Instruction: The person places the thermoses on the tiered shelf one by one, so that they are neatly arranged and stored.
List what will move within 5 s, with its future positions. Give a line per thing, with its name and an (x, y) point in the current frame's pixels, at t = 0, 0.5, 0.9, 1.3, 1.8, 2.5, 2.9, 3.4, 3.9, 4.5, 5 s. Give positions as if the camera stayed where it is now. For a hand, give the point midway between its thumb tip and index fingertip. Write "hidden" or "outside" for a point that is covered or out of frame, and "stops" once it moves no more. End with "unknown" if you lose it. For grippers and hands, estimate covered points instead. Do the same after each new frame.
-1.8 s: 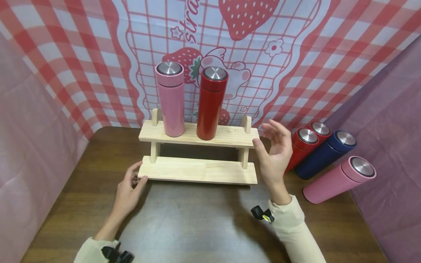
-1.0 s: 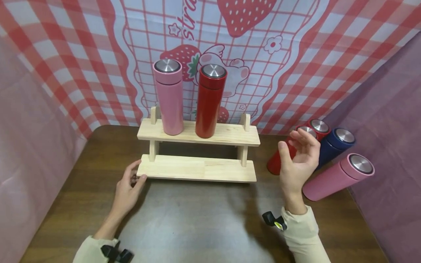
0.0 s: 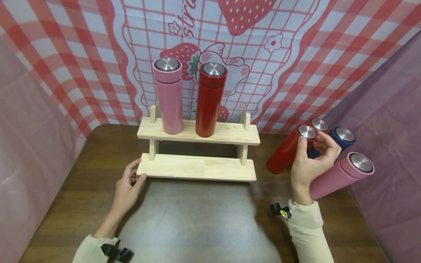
right hand: (313, 134) (310, 135) (308, 135) (305, 135) (303, 136) (303, 136) (304, 136) (304, 136) (304, 135) (306, 133) (308, 133)

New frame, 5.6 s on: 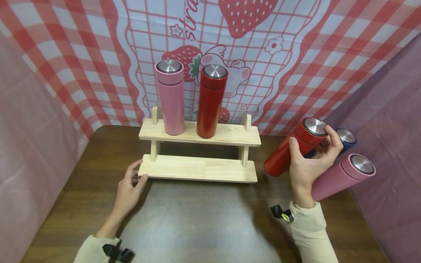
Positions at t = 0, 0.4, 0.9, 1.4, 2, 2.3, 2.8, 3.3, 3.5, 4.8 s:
red thermos with steel lid: (293, 148) (292, 141) (288, 133) (278, 125) (267, 117) (260, 113) (252, 107) (247, 106) stops
right hand: (313, 132) (311, 124) (306, 115) (294, 106) (284, 97) (276, 93) (267, 85) (260, 83) (258, 84) (256, 85)

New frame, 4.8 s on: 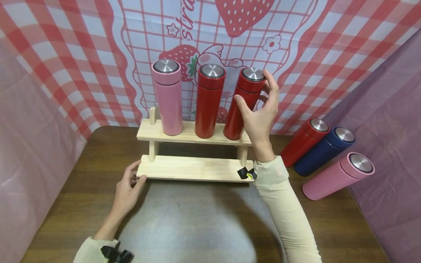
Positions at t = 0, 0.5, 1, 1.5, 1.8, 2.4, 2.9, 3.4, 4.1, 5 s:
right hand: (254, 84) (258, 89) (266, 100) (274, 114) (279, 123) (290, 136) (301, 148) (319, 162) (361, 167) (361, 163)

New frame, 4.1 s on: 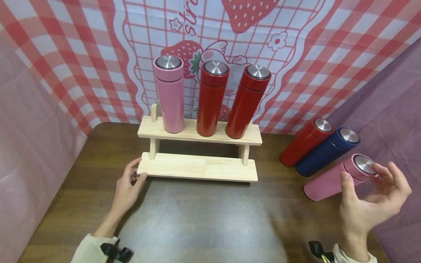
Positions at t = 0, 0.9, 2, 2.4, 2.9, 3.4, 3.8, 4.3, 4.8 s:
right hand: (367, 169) (367, 165) (357, 165) (358, 166) (358, 166) (358, 166) (356, 167) stops

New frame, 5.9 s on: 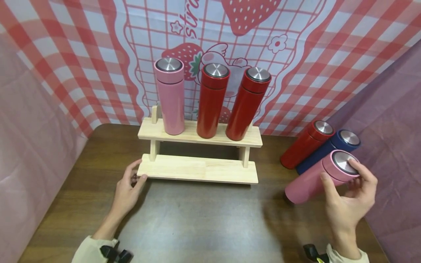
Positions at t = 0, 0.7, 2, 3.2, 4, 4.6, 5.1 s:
pink thermos with steel lid: (320, 178) (306, 172) (266, 163) (232, 157) (219, 151) (203, 148) (184, 147)
right hand: (338, 166) (323, 160) (277, 150) (240, 143) (227, 134) (210, 131) (189, 131)

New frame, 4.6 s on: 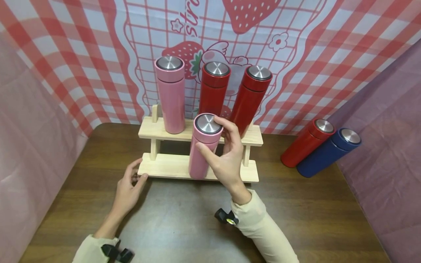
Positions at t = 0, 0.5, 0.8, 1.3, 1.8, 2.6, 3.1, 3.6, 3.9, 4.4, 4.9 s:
pink thermos with steel lid: (204, 147) (185, 146) (175, 146) (169, 144) stops
right hand: (211, 130) (189, 130) (178, 130) (170, 127) (166, 127) (166, 129) (171, 127) (185, 127) (197, 129) (215, 130) (240, 130)

